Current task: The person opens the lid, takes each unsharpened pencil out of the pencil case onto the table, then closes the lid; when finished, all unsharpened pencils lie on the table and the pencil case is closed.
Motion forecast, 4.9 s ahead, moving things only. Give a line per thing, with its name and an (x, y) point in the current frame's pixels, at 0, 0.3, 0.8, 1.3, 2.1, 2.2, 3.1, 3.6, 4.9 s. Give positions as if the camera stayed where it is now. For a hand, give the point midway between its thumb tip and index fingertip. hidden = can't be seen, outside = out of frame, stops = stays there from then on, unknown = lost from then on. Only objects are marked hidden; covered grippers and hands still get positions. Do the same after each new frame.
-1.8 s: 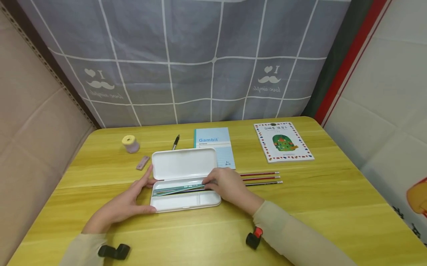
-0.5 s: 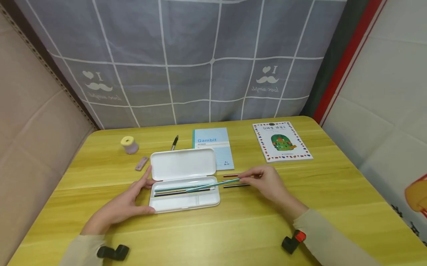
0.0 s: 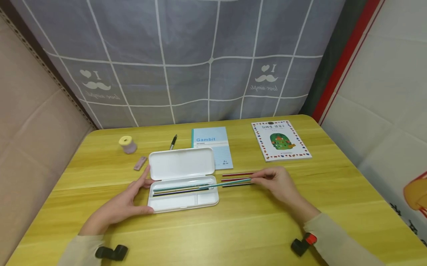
green striped pencil: (229, 183) (239, 184) (248, 185) (252, 187) stops
right hand: (252, 180) (262, 180) (269, 182) (273, 185) (272, 188) (272, 188) (257, 177) (230, 178) (199, 186)

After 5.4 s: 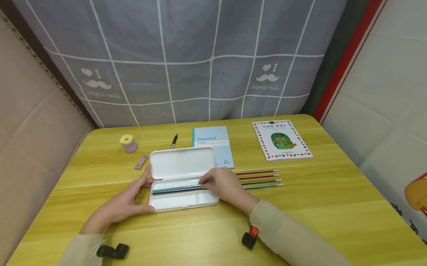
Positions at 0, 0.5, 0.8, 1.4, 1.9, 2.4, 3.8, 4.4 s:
green striped pencil: (183, 188) (185, 182) (194, 180) (216, 187) (239, 191) (252, 194) (257, 194) (257, 194)
right hand: (200, 187) (204, 183) (215, 180) (237, 184) (259, 189) (270, 192) (258, 182) (222, 180)

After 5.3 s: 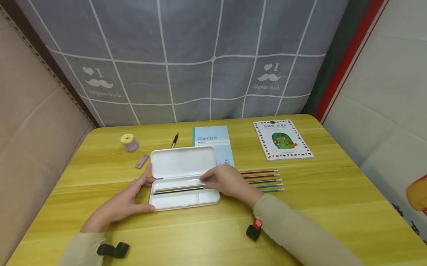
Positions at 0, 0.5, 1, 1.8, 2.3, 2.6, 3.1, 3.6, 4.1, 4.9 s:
yellow striped pencil: (184, 188) (184, 188) (185, 188) (209, 181) (235, 188) (248, 194) (258, 201) (259, 201) (260, 200) (270, 195)
right hand: (201, 185) (197, 187) (198, 189) (226, 182) (252, 188) (264, 193) (270, 201) (270, 201) (269, 198) (230, 179)

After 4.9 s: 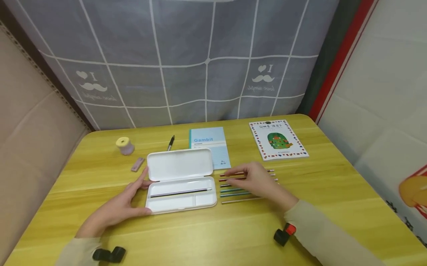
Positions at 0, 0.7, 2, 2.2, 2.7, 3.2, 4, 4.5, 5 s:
dark blue striped pencil: (180, 193) (180, 193) (182, 188) (182, 188) (181, 189) (186, 185) (208, 183) (232, 190) (250, 202)
right hand: (226, 180) (193, 185) (187, 190) (187, 191) (187, 191) (195, 186) (218, 184) (241, 191) (257, 203)

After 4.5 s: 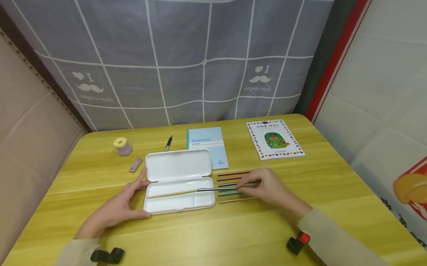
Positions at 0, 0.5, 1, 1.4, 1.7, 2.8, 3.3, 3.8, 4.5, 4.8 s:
dark blue striped pencil: (228, 188) (245, 200) (249, 204) stops
yellow striped pencil: (178, 194) (178, 194) (178, 194) (178, 194) (178, 194) (178, 194) (178, 194) (177, 193) (177, 186) (192, 183)
right hand: (238, 191) (254, 202) (258, 207) (257, 207) (257, 208) (199, 187) (183, 190) (183, 192) (188, 185) (205, 183)

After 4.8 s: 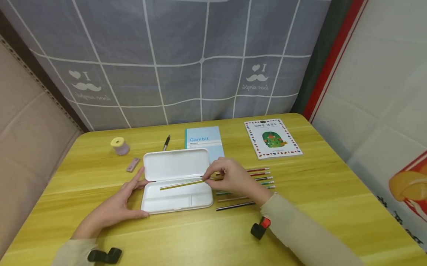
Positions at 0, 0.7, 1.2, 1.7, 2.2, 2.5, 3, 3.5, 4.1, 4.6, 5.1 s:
yellow striped pencil: (191, 183) (219, 188) (233, 192) (242, 204) (247, 210) stops
right hand: (204, 183) (230, 188) (244, 194) (253, 206) (257, 211) (258, 212) (258, 208) (237, 187) (214, 175) (205, 164) (203, 166)

